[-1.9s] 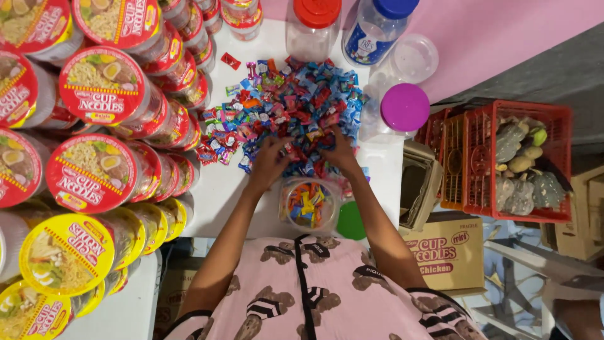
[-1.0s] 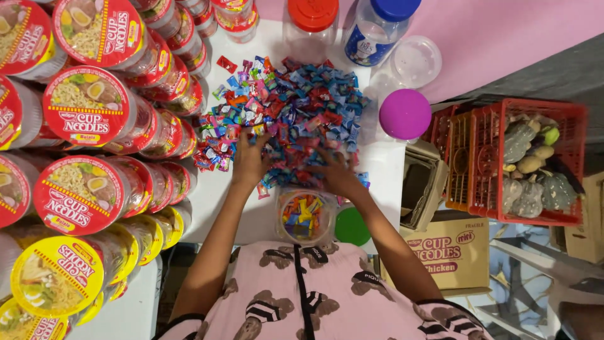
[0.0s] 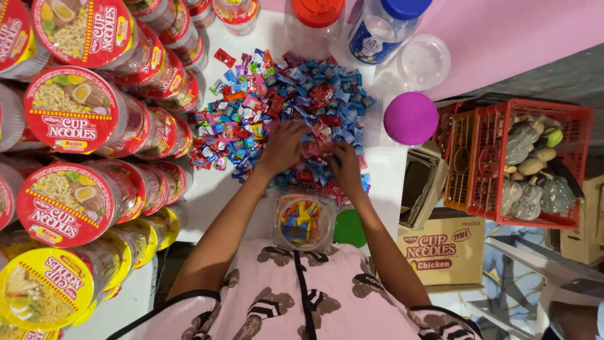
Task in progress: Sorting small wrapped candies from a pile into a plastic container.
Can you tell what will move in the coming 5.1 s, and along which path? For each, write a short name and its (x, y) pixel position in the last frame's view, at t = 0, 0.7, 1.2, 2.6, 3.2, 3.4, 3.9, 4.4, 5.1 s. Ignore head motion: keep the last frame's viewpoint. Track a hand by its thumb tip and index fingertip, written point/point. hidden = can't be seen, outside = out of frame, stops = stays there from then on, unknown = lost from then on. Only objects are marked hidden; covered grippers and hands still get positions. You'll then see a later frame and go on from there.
pile of small wrapped candies: (286, 121) (289, 119) (284, 121) (273, 140) (257, 123) (258, 120) (262, 114) (261, 119) (253, 122)
left hand: (298, 145)/(309, 129) (302, 147)/(312, 123) (280, 170)/(272, 129) (263, 182)/(259, 178) (210, 215)/(203, 202) (210, 209)/(203, 197) (227, 176)/(192, 155) (234, 159)/(216, 134) (248, 173)/(239, 166)
right hand: (329, 159)/(326, 149) (322, 148)/(321, 136) (339, 155)/(344, 139) (353, 190)/(357, 171) (270, 160)/(263, 153) (244, 155)/(234, 145) (287, 154)/(268, 140) (275, 154)/(262, 143) (269, 148)/(259, 138)

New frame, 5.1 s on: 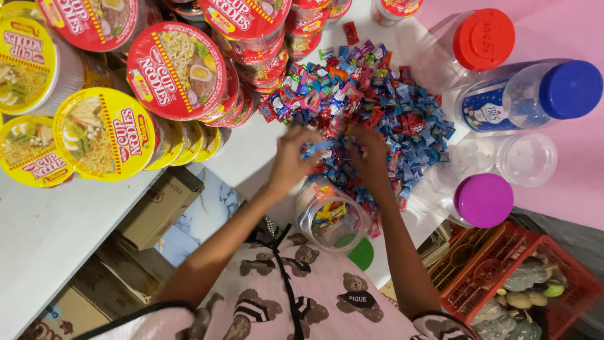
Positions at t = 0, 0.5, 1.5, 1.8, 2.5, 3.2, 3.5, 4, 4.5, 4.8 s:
pile of small wrapped candies: (363, 118) (367, 125) (360, 114) (365, 117) (361, 122) (365, 105) (368, 105) (365, 103) stops
left hand: (322, 155)/(320, 144) (302, 170)/(302, 153) (356, 142)/(343, 106) (369, 100)/(353, 70) (322, 158)/(327, 149) (338, 137)/(336, 110) (330, 132)/(344, 114) (323, 147)/(336, 140) (314, 143)/(328, 141) (322, 146)/(340, 135)
right hand: (349, 145)/(351, 132) (370, 231)/(395, 207) (366, 147)/(377, 116) (412, 119)/(411, 102) (372, 215)/(396, 203) (376, 138)/(370, 123) (376, 155)/(373, 145) (387, 160)/(403, 146) (360, 160)/(361, 145) (363, 174)/(350, 164)

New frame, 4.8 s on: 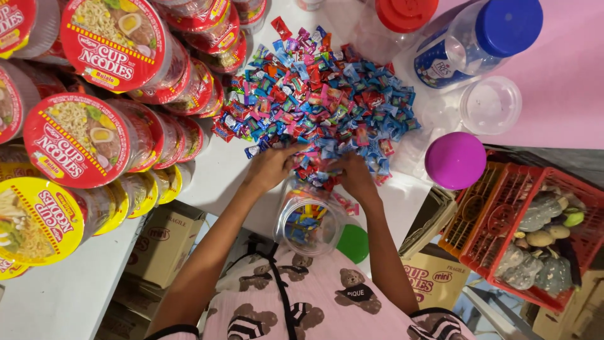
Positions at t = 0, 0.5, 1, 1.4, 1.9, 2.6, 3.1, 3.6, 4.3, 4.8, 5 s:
pile of small wrapped candies: (316, 102) (317, 109) (322, 112) (323, 110) (320, 105) (315, 100) (321, 106) (319, 114) stops
left hand: (291, 159)/(306, 144) (314, 173)/(326, 161) (319, 170)/(332, 167) (317, 166)/(336, 160) (322, 134)/(335, 98) (294, 148)/(310, 135) (297, 142)/(298, 139) (295, 87)/(301, 70) (297, 65)/(300, 44) (291, 85)/(295, 71) (293, 85)/(300, 71)
right hand: (344, 172)/(328, 166) (341, 169)/(344, 153) (347, 216)/(350, 191) (332, 180)/(340, 162) (333, 146)/(355, 114) (369, 111)/(380, 98) (317, 152)/(315, 135) (331, 124)/(327, 113) (313, 121)/(310, 99) (331, 79)/(331, 62) (337, 98)/(336, 83)

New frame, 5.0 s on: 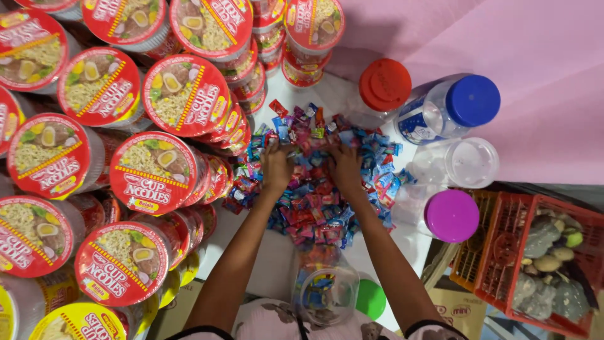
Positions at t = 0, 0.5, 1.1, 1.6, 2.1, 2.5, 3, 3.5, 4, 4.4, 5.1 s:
pile of small wrapped candies: (316, 176) (318, 177) (313, 176) (315, 178) (311, 181) (313, 164) (313, 178) (313, 181) (309, 190) (319, 194) (308, 224)
yellow-green wrapped candy: hidden (314, 178) (315, 184) (339, 266) hidden hidden hidden hidden hidden hidden hidden
left hand: (290, 159)/(295, 147) (314, 182)/(311, 173) (316, 190)/(311, 180) (335, 277)/(339, 259) (291, 260)/(296, 251) (278, 233)/(280, 226) (282, 213)/(284, 206) (277, 127)/(273, 116) (282, 137)/(273, 127) (311, 163)/(309, 157) (296, 283)/(295, 267)
right hand: (331, 161)/(328, 149) (335, 154)/(331, 142) (339, 197)/(333, 179) (350, 223)/(347, 211) (352, 211)/(351, 198) (343, 141)/(341, 122) (342, 148)/(339, 133) (344, 153)/(345, 144) (347, 184)/(350, 177) (368, 212)/(371, 202) (345, 310)/(347, 298)

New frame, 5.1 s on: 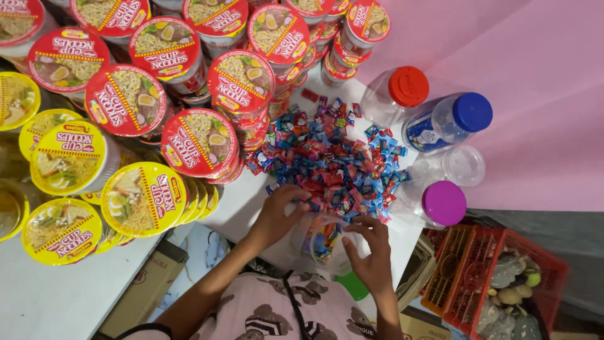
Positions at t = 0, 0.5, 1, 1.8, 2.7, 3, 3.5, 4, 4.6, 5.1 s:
pile of small wrapped candies: (330, 162) (331, 154) (323, 152) (325, 154) (343, 165) (343, 165) (343, 165) (333, 160) (338, 149) (334, 152)
pink and blue wrapped candy: hidden hidden hidden hidden (381, 215) (431, 300) hidden hidden hidden hidden
left hand: (307, 211)/(308, 198) (302, 164)/(297, 147) (296, 115)/(300, 100) (298, 121)/(296, 108) (336, 246)/(347, 212) (322, 222)/(322, 199) (314, 212)/(319, 196) (311, 187)/(316, 178) (355, 152)/(357, 145) (332, 164)/(335, 148)
right hand: (345, 240)/(349, 229) (329, 126)/(321, 120) (330, 120)/(327, 109) (343, 143)/(345, 135) (380, 220)/(387, 212) (411, 283)/(436, 286) (384, 241)/(395, 229) (370, 202)/(376, 203) (339, 159)/(344, 148) (378, 149)/(392, 145)

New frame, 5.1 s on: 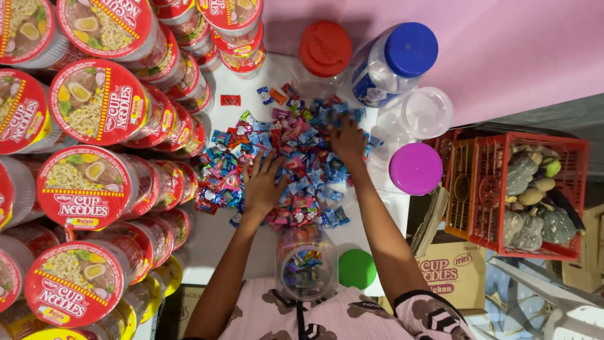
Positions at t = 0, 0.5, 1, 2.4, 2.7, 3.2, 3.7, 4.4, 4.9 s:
pile of small wrapped candies: (283, 162) (287, 159) (290, 161) (296, 163) (290, 159) (296, 168) stops
yellow wrapped candy: hidden hidden hidden (310, 129) (289, 160) (308, 233) (325, 270) hidden hidden
blue and green wrapped candy: hidden hidden hidden hidden hidden (369, 203) (367, 238) (408, 285) hidden
left hand: (287, 177)/(282, 158) (288, 173)/(283, 156) (280, 180)/(280, 151) (311, 134)/(313, 124) (290, 167)/(287, 162) (306, 244)/(302, 232) (321, 289)/(318, 273) (332, 290)/(329, 271) (283, 270)/(284, 259)
right hand: (331, 126)/(345, 112) (308, 146)/(311, 138) (323, 210)/(313, 191) (328, 154)/(325, 140) (320, 156)/(323, 141) (373, 206)/(370, 192) (366, 245)/(363, 244) (402, 298)/(414, 281) (326, 307)/(324, 297)

